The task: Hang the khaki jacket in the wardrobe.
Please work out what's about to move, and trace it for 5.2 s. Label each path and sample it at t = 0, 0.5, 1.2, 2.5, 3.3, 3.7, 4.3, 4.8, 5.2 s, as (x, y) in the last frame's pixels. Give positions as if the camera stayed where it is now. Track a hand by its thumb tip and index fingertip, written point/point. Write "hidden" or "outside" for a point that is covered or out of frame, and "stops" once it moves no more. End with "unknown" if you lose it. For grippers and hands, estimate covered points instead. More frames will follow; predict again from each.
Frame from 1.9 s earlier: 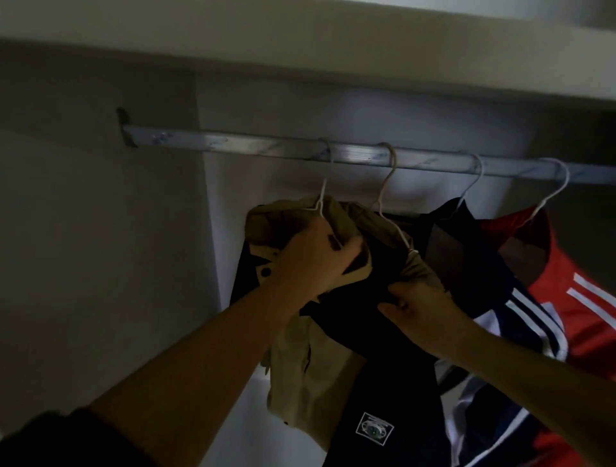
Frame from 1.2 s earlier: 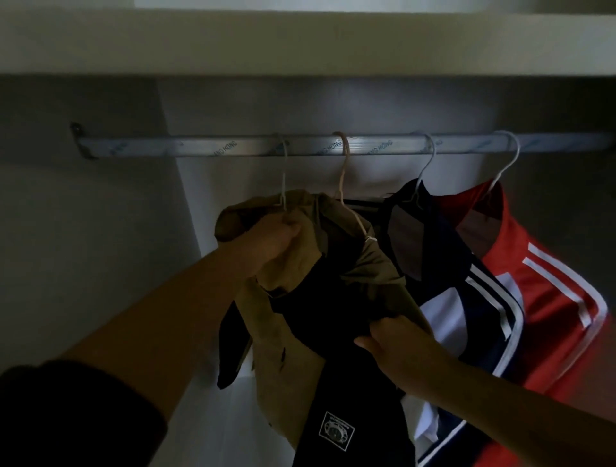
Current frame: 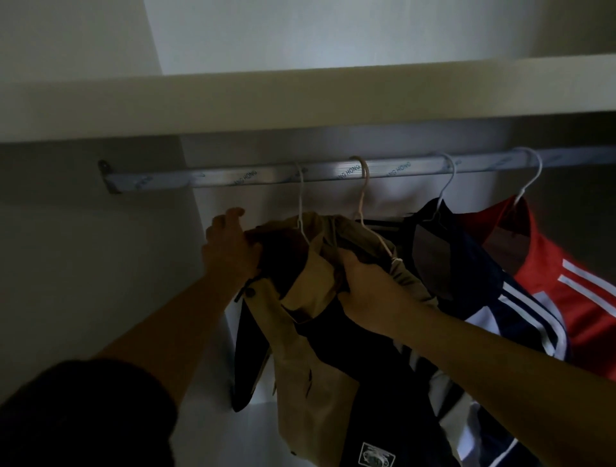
khaki and black jacket: (318, 347) (309, 339) (298, 332) (285, 343) (298, 366) (307, 366) (303, 363) (266, 361) (266, 385)
olive garment on a pink hanger: (409, 284) (409, 284) (409, 284) (409, 284) (409, 284) (409, 284) (373, 352) (362, 362) (362, 370)
navy and white track jacket: (486, 318) (486, 318) (486, 318) (486, 318) (486, 318) (486, 318) (486, 318) (486, 318) (469, 366)
left hand: (256, 245)/(242, 215) (243, 214)/(247, 227) (249, 224)/(255, 223) (256, 244)/(253, 263) (282, 240)/(284, 251) (311, 255)/(301, 243) (294, 306)/(281, 322) (242, 314)/(239, 327) (284, 319)/(223, 288)
right hand: (329, 284)/(327, 247) (315, 272)/(288, 233) (317, 280)/(332, 279) (295, 308)/(290, 253) (311, 374)/(340, 396) (317, 380)/(345, 404) (381, 325)/(394, 277) (362, 326)/(364, 298) (482, 303)/(500, 267)

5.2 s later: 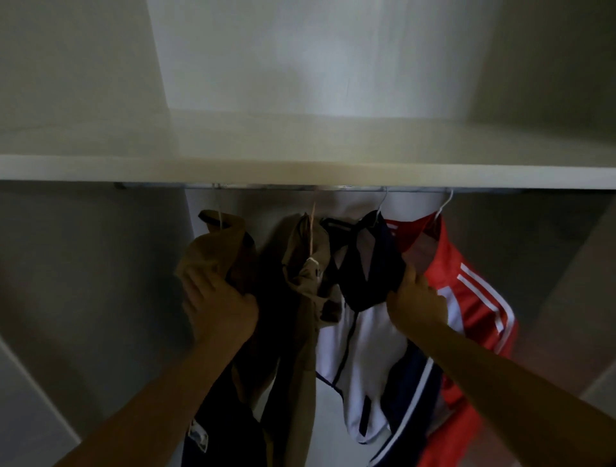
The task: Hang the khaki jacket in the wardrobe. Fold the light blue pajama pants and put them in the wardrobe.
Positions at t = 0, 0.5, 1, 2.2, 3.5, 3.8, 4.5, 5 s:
khaki and black jacket: (229, 337) (217, 333) (217, 333) hidden hidden hidden hidden hidden
olive garment on a pink hanger: (300, 332) (315, 346) (304, 359) hidden hidden hidden hidden hidden
navy and white track jacket: (375, 332) (369, 343) (363, 368) hidden hidden hidden hidden hidden
left hand: (246, 293)/(202, 267) (310, 320)/(311, 339) (348, 405)/(362, 419) unknown
right hand: (393, 290)/(410, 265) (401, 319)/(398, 322) (431, 462)/(419, 438) unknown

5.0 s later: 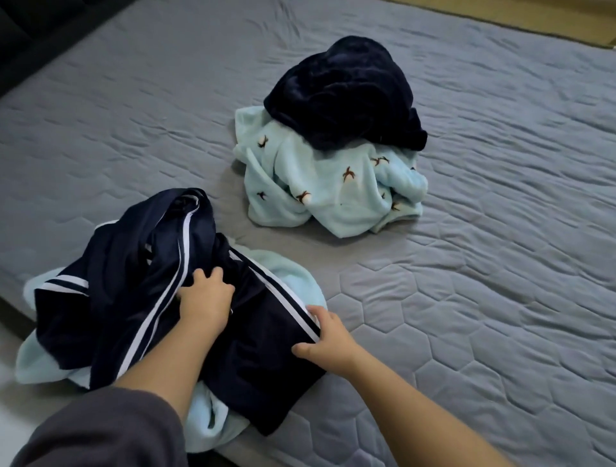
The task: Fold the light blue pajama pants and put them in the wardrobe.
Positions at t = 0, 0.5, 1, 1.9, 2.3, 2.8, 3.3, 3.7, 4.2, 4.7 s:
navy track pants with white stripes: (193, 299) (274, 291) (272, 291) (297, 268) (355, 344) stops
light blue pajama pants: (87, 374) (87, 374) (87, 374) (151, 330) hidden hidden hidden hidden hidden hidden
left hand: (219, 306)/(224, 292) (314, 234)/(317, 213) (215, 295)/(181, 293) (217, 340)/(220, 327) (29, 110)/outside unknown
right hand: (293, 346)/(304, 305) (314, 283)/(322, 259) (314, 323)/(321, 248) (317, 310)/(311, 267) (353, 183)/(372, 4) unknown

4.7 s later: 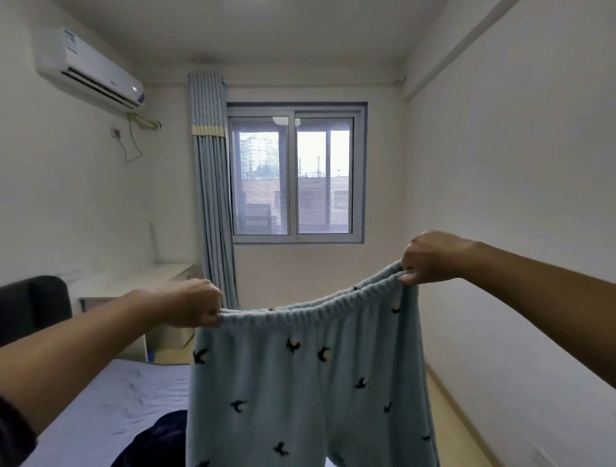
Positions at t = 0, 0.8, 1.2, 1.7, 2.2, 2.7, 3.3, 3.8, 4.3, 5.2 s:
light blue pajama pants: (310, 385) (314, 378) (300, 340) (300, 379) outside outside outside outside outside outside
left hand: (224, 318)/(208, 320) (200, 270)/(186, 275) (192, 224)/(180, 226) (208, 262)/(211, 260) (236, 375)/(241, 373) outside/(193, 456) outside (264, 402)/(263, 400) (296, 427)/(308, 436) outside
right hand: (395, 275)/(416, 274) (425, 257)/(442, 256) (419, 223)/(418, 220) (396, 261)/(389, 258) (368, 372)/(367, 367) (395, 430)/(395, 425) (401, 429)/(404, 430) (323, 390)/(327, 388) (303, 448)/(311, 426) (328, 424)/(325, 414)

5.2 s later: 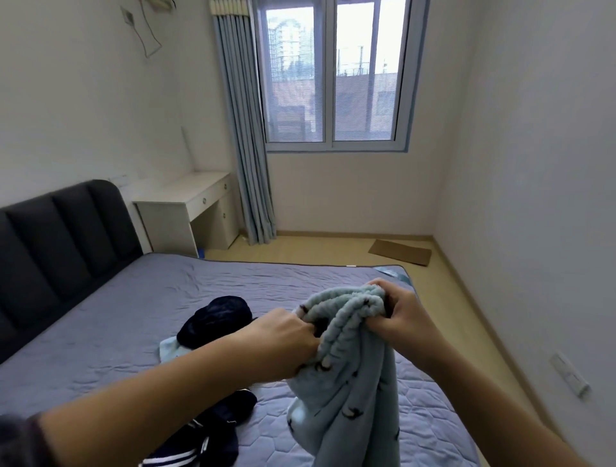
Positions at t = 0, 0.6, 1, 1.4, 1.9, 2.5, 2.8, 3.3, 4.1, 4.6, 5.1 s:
light blue pajama pants: (346, 390) (338, 364) (310, 334) (285, 315) (273, 178) (286, 224) (277, 174) (286, 208) (343, 188) (369, 184) (392, 238)
left hand: (295, 345)/(295, 350) (281, 331)/(288, 310) (249, 265)/(258, 252) (211, 233)/(219, 221) outside (219, 66)/(205, 48) (234, 9)/outside (223, 52)/(221, 17) (307, 58)/(295, 64) (335, 57)/(325, 46) (359, 164)/(355, 153)
right hand: (358, 314)/(356, 306) (388, 290)/(373, 265) (353, 278)/(327, 268) (367, 256)/(352, 259) outside (353, 88)/(363, 92) (352, 25)/(372, 30) (347, 52)/(357, 42) (402, 77)/(399, 67) (423, 47)/(419, 31) (436, 171)/(439, 153)

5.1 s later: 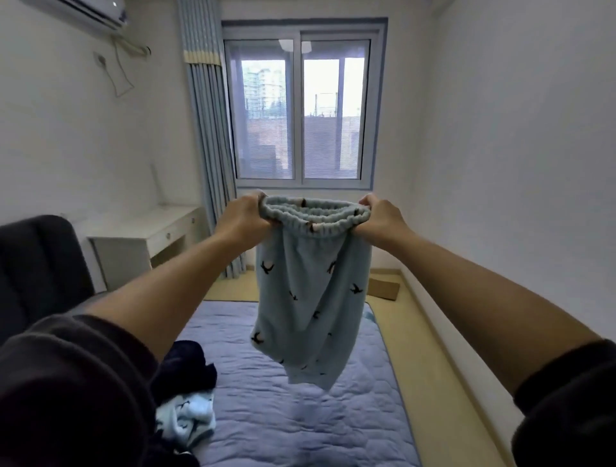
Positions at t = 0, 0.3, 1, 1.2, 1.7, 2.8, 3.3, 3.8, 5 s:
light blue pajama pants: (310, 294) (314, 462) outside outside outside outside outside outside outside
left hand: (277, 221)/(272, 210) (278, 391)/(277, 372) outside outside outside/(280, 456) outside outside outside outside
right hand: (351, 228)/(353, 211) (373, 399)/(366, 377) outside outside outside/(350, 462) outside outside outside outside

